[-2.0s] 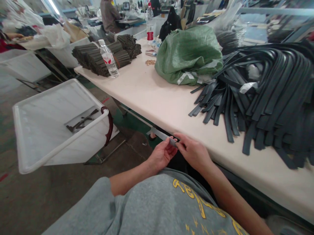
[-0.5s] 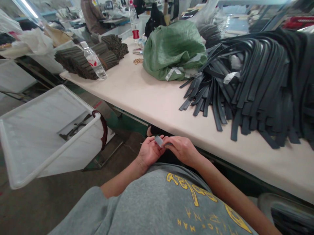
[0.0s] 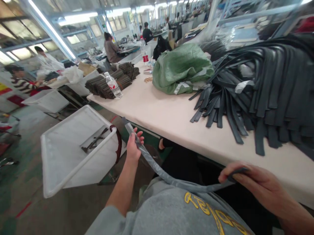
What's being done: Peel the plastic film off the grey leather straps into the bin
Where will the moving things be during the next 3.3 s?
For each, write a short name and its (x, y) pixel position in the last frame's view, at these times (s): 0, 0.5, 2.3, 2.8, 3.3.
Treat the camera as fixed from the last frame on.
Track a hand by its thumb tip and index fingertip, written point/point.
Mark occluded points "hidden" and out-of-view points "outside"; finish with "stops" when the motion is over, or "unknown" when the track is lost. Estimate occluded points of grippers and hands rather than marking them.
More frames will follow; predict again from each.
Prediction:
dark grey leather strap: (173, 181) (213, 200) hidden hidden hidden
clear plastic sleeve: (159, 171) (213, 200) hidden hidden hidden
left hand: (134, 134)/(136, 130) (226, 165)/(230, 167) unknown
right hand: (231, 171)/(224, 175) (276, 150)/(252, 145) outside outside unknown

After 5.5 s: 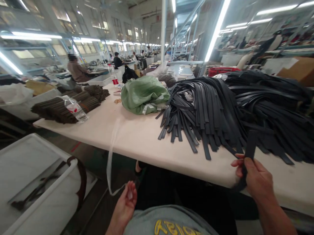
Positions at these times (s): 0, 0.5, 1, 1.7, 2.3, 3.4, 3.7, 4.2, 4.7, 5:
dark grey leather strap: (247, 166) (172, 179) (164, 184) (175, 178) (166, 161) (162, 171) (159, 173) (155, 168) (155, 168) (153, 169)
clear plastic sleeve: (109, 163) (110, 164) (102, 193) (143, 160) (145, 161) (139, 163) (141, 164) (135, 165) (132, 168) (134, 168)
left hand: (126, 185)/(126, 181) (132, 159)/(132, 158) outside/(107, 220) (145, 157)/(146, 156) (150, 160)/(152, 158) (144, 158)/(145, 160) (148, 162)/(149, 163) (147, 165)/(150, 165) (143, 165)/(146, 165) (149, 168)/(152, 167)
right hand: (245, 156)/(237, 156) (176, 185)/(178, 197) (167, 190)/(170, 200) (180, 187)/(180, 197) (159, 167)/(159, 168) (166, 177)/(170, 189) (160, 176)/(164, 186) (157, 172)/(154, 163) (161, 166)/(158, 156) (156, 169)/(152, 160)

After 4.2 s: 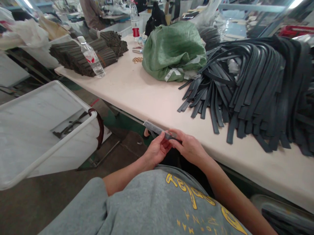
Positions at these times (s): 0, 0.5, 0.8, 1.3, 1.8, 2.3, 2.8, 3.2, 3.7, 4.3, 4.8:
dark grey leather strap: (172, 136) (172, 136) (169, 137) (170, 137) (188, 151) (182, 152) (170, 148) (166, 150) (143, 154) (183, 177) (195, 186)
clear plastic sleeve: (153, 128) (150, 131) (152, 131) (157, 133) (159, 137) (159, 139) (161, 142) (157, 142) (138, 148) (183, 177) (195, 186)
left hand: (163, 132)/(166, 132) (159, 131)/(162, 132) (165, 134)/(168, 134) (164, 135)/(167, 136) (158, 135)/(160, 135) (157, 137)/(159, 137) (160, 141)/(163, 141) (147, 135)/(154, 136) (127, 118)/(127, 115) (189, 152)/(191, 152) (188, 154)/(192, 153)
right hand: (174, 140)/(171, 132) (180, 136)/(178, 126) (173, 137)/(170, 129) (173, 141)/(168, 135) (216, 163)/(205, 163) (207, 163)/(197, 162) (172, 151)/(169, 152) (172, 146)/(169, 152) (181, 148)/(174, 154) (261, 138)/(244, 133) (295, 151)/(283, 143)

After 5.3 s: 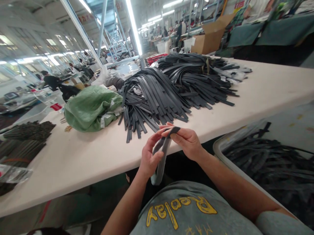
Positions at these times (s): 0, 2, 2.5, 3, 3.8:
dark grey leather strap: hidden hidden (174, 96) (182, 100) (186, 127)
right hand: (171, 135)/(161, 135) (193, 104)/(193, 102) (179, 103)/(179, 106) (187, 104)/(192, 106) (207, 143)/(197, 138)

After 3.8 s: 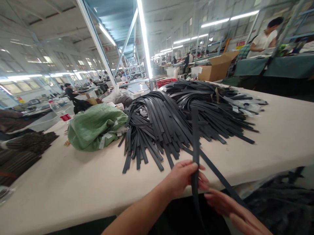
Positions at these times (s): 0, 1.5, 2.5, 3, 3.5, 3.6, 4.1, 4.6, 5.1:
dark grey leather strap: (195, 171) (201, 162) (153, 183) (155, 186) (158, 186) (160, 184) (169, 211) (165, 209) (151, 218)
clear plastic sleeve: hidden (145, 117) (141, 171) (147, 164) (151, 163) (151, 160) (143, 155) (142, 161) (130, 164)
left hand: (197, 163)/(201, 168) (147, 118)/(147, 119) (134, 225)/(137, 229) (148, 233)/outside (159, 220)/(165, 224) (164, 220)/(168, 221) (149, 170)/(151, 175) (159, 191)/(162, 191) (144, 215)/(149, 209)
right hand: (225, 198)/(208, 183) (195, 161)/(191, 162) (141, 194)/(142, 199) (148, 201)/(153, 209) (157, 203)/(160, 207) (160, 198)/(163, 205) (164, 227)/outside (160, 222)/outside (152, 227)/outside

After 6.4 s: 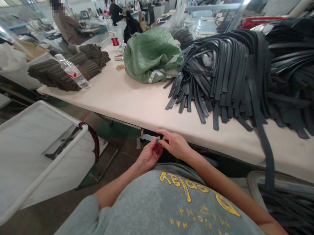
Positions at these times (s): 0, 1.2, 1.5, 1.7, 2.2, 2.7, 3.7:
dark grey leather strap: (159, 140) (163, 146) (166, 162) (147, 159) (163, 169) (213, 150) hidden
clear plastic sleeve: (147, 138) (154, 139) (151, 153) (136, 151) (162, 167) (210, 153) hidden
left hand: (154, 138)/(155, 138) (156, 141)/(160, 140) (127, 136)/(133, 133) (116, 129)/(117, 125) (168, 144)/(171, 145) (204, 158)/(203, 162) (195, 163)/(192, 159)
right hand: (163, 141)/(158, 133) (164, 145)/(160, 147) (185, 152)/(181, 159) (182, 150)/(178, 157) (205, 121)/(194, 121) (250, 138)/(227, 134) outside

